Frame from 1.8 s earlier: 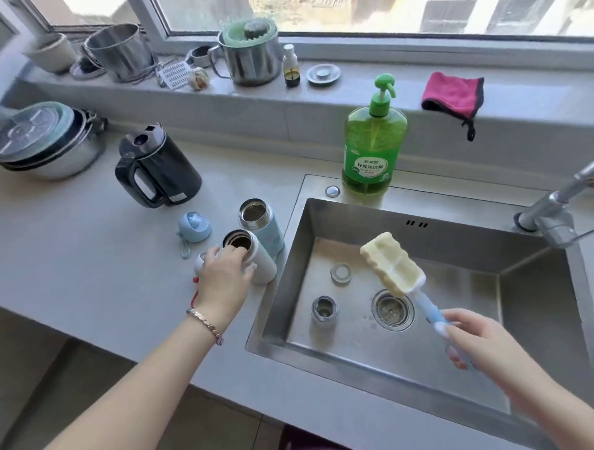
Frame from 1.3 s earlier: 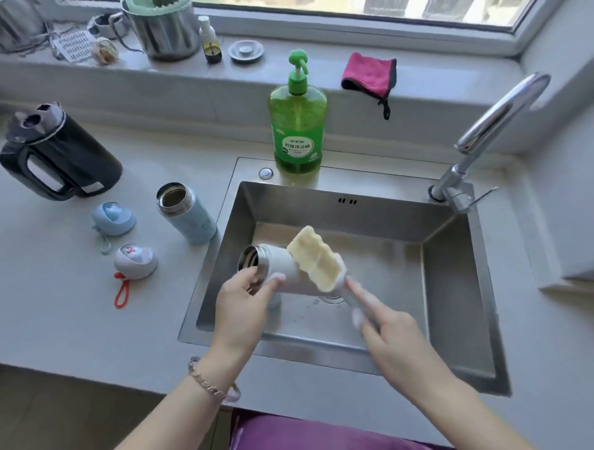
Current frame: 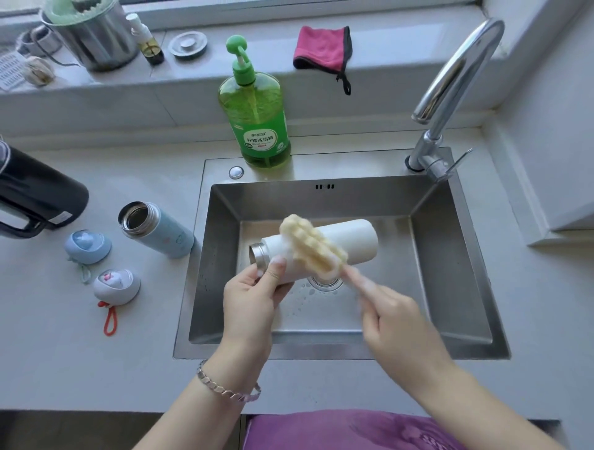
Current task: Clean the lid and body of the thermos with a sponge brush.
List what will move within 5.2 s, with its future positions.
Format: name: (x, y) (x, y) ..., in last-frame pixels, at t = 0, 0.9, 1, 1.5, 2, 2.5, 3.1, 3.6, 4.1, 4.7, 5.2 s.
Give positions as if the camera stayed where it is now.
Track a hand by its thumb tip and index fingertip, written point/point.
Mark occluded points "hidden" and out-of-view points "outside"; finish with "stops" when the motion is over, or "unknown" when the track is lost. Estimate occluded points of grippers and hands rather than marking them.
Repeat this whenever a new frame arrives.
white thermos body: (316, 251) (313, 258) (315, 262) (337, 272) (294, 275) (302, 273) (310, 266) (299, 279) (292, 266) (312, 263) (324, 274)
sponge brush with blue handle: (342, 270) (370, 255) (357, 261) (390, 282) (394, 251) (320, 304) (325, 290) (325, 291) (337, 293) (382, 259) (394, 248)
left hand: (282, 257)/(294, 259) (297, 269)/(300, 272) (303, 275)/(297, 283) (304, 298)/(309, 288) (273, 277)/(277, 280) (288, 277)/(297, 285) (298, 282)/(294, 291) (284, 300)/(277, 317) (285, 279)/(277, 285) (295, 285)/(284, 296) (280, 274)/(286, 285)
right hand: (363, 300)/(333, 258) (383, 278)/(363, 243) (370, 285)/(349, 249) (386, 259)/(364, 262) (394, 265)/(392, 231) (335, 315)/(312, 294) (340, 287)/(323, 279) (339, 282)/(320, 284) (350, 297)/(332, 275) (381, 259)/(371, 258) (370, 262)/(366, 249)

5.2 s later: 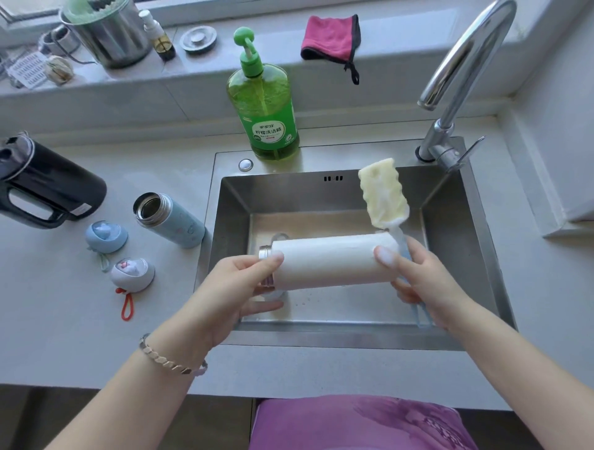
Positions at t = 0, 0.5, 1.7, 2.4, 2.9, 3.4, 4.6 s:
white thermos body: (329, 261) (310, 253) (306, 265) (303, 255) (333, 270) (310, 275) (310, 263)
sponge brush with blue handle: (398, 236) (341, 281) (364, 272) (352, 273) (391, 272) (369, 242) (371, 274)
left hand: (285, 261)/(291, 272) (290, 262)/(299, 267) (284, 287)/(287, 290) (282, 277)/(282, 287) (297, 285)/(296, 289) (337, 297)/(337, 246) (334, 288)/(318, 245)
right hand: (374, 248)/(371, 238) (350, 286)/(354, 313) (362, 274)/(381, 297) (354, 271)/(375, 301) (375, 260)/(366, 269) (331, 272)/(342, 241) (361, 269)/(391, 304)

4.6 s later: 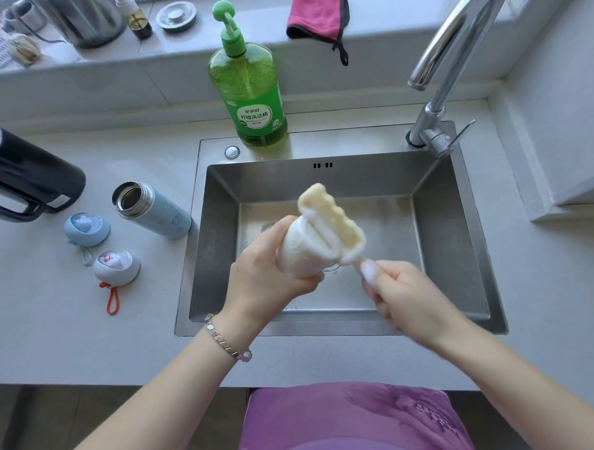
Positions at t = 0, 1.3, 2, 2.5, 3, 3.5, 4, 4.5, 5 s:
white thermos body: (299, 252) (291, 244) (285, 253) (317, 247) (290, 277) (273, 261) (278, 275) (258, 253) (262, 257)
sponge brush with blue handle: (360, 263) (360, 267) (384, 253) (387, 245) (362, 236) (359, 265) (362, 246) (368, 274) (383, 253)
left hand: (323, 277)/(306, 233) (320, 268)/(298, 219) (286, 207)/(261, 227) (318, 226)/(246, 219) (321, 286)/(312, 246) (306, 268)/(286, 231) (311, 285)/(300, 228) (291, 262)/(270, 214) (294, 275)/(274, 223)
right hand: (351, 258)/(381, 292) (359, 262)/(387, 298) (357, 259)/(372, 273) (352, 271)/(354, 254) (344, 250)/(343, 233) (362, 267)/(346, 257) (370, 252)/(352, 243) (375, 281)/(358, 286) (381, 256)/(375, 270)

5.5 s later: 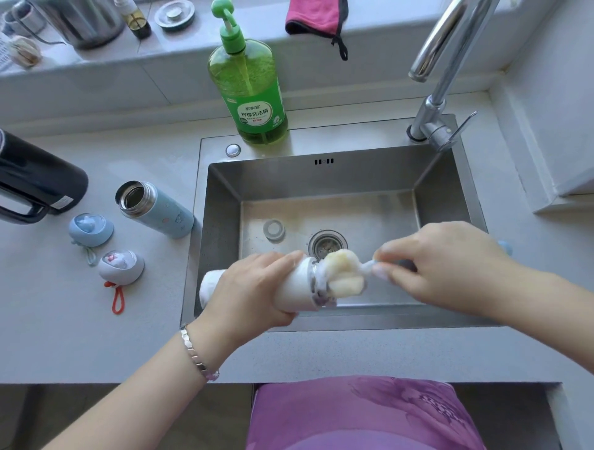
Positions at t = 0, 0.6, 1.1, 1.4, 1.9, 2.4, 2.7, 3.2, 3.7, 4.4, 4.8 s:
white thermos body: (271, 287) (262, 275) (265, 274) (276, 275) (287, 274) (301, 282) (303, 284) (294, 270) (288, 271) (291, 273) (293, 271)
sponge brush with blue handle: (370, 268) (367, 273) (359, 257) (352, 275) (326, 265) (324, 272) (331, 281) (331, 268) (344, 249) (330, 259) (332, 261)
left hand: (292, 310)/(302, 254) (289, 297)/(294, 240) (288, 293)/(295, 237) (298, 293)/(308, 240) (309, 298)/(305, 246) (318, 304)/(316, 255) (328, 307)/(324, 256) (322, 293)/(315, 235) (308, 296)/(303, 241) (311, 298)/(303, 237) (316, 292)/(301, 241)
right hand: (363, 252)/(366, 258) (363, 261)/(357, 263) (356, 249)/(359, 256) (346, 265)/(356, 271) (355, 242)/(362, 267) (368, 225)/(335, 261) (340, 240)/(326, 280) (370, 210)/(349, 255) (409, 199)/(375, 237) (396, 215)/(361, 246) (402, 220)/(364, 246)

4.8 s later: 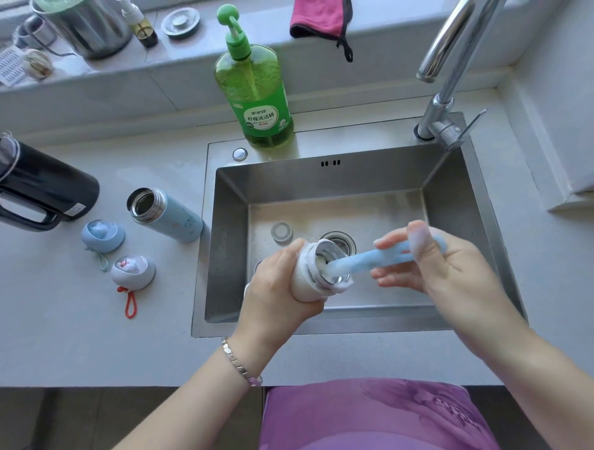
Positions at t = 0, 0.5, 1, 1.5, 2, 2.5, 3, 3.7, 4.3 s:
white thermos body: (303, 276) (305, 277) (307, 283) (296, 284) (305, 280) (301, 278) (300, 272) (294, 228) (297, 228)
sponge brush with blue handle: (343, 266) (352, 265) (327, 282) (326, 277) (335, 276) (330, 262) (326, 261) (373, 221) (364, 211)
left hand: (326, 296)/(310, 245) (334, 294)/(307, 244) (332, 303)/(317, 252) (311, 307)/(311, 256) (323, 304)/(323, 257) (316, 298)/(311, 251) (317, 292)/(315, 246) (307, 242)/(302, 220) (306, 235)/(302, 221)
right hand: (413, 225)/(375, 251) (388, 237)/(375, 242) (329, 269)/(319, 283) (338, 266)/(333, 277) (330, 269)/(327, 274) (356, 238)/(365, 247) (346, 240)/(347, 258) (408, 209)/(402, 226) (393, 201)/(388, 215)

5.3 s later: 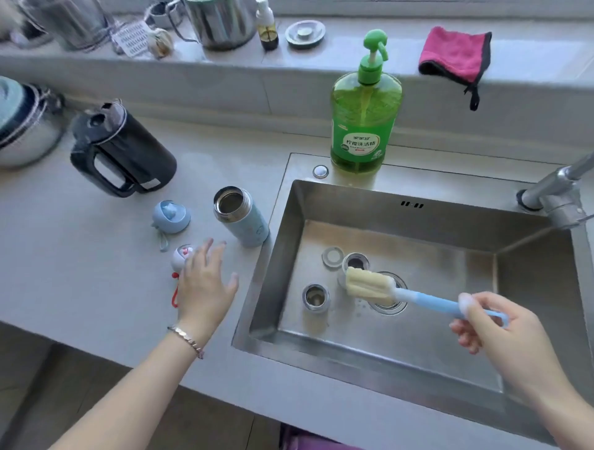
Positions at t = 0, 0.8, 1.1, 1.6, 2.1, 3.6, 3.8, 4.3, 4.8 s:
sponge brush with blue handle: (413, 297) (393, 307) (449, 325) (517, 356) (476, 342) (516, 353) (513, 361) (515, 364) (532, 377)
white thermos lid with red strap: (185, 258) (261, 307) (364, 314) (417, 304) (418, 278) (451, 320) (440, 313) (438, 304) (493, 361)
left hand: (232, 279)/(220, 249) (278, 325)/(262, 281) (386, 333)/(357, 297) (436, 300)/(408, 288) (424, 265)/(420, 271) (469, 354)/(444, 287) (465, 353)/(433, 281) (465, 337)/(434, 272) (512, 412)/(483, 307)
right hand: (459, 297)/(451, 315) (445, 343)/(429, 345) (479, 380)/(469, 363) (534, 383)/(519, 357) (471, 348)/(458, 311) (516, 361)/(487, 328) (515, 366)/(484, 332) (512, 373)/(487, 331) (510, 354)/(485, 334)

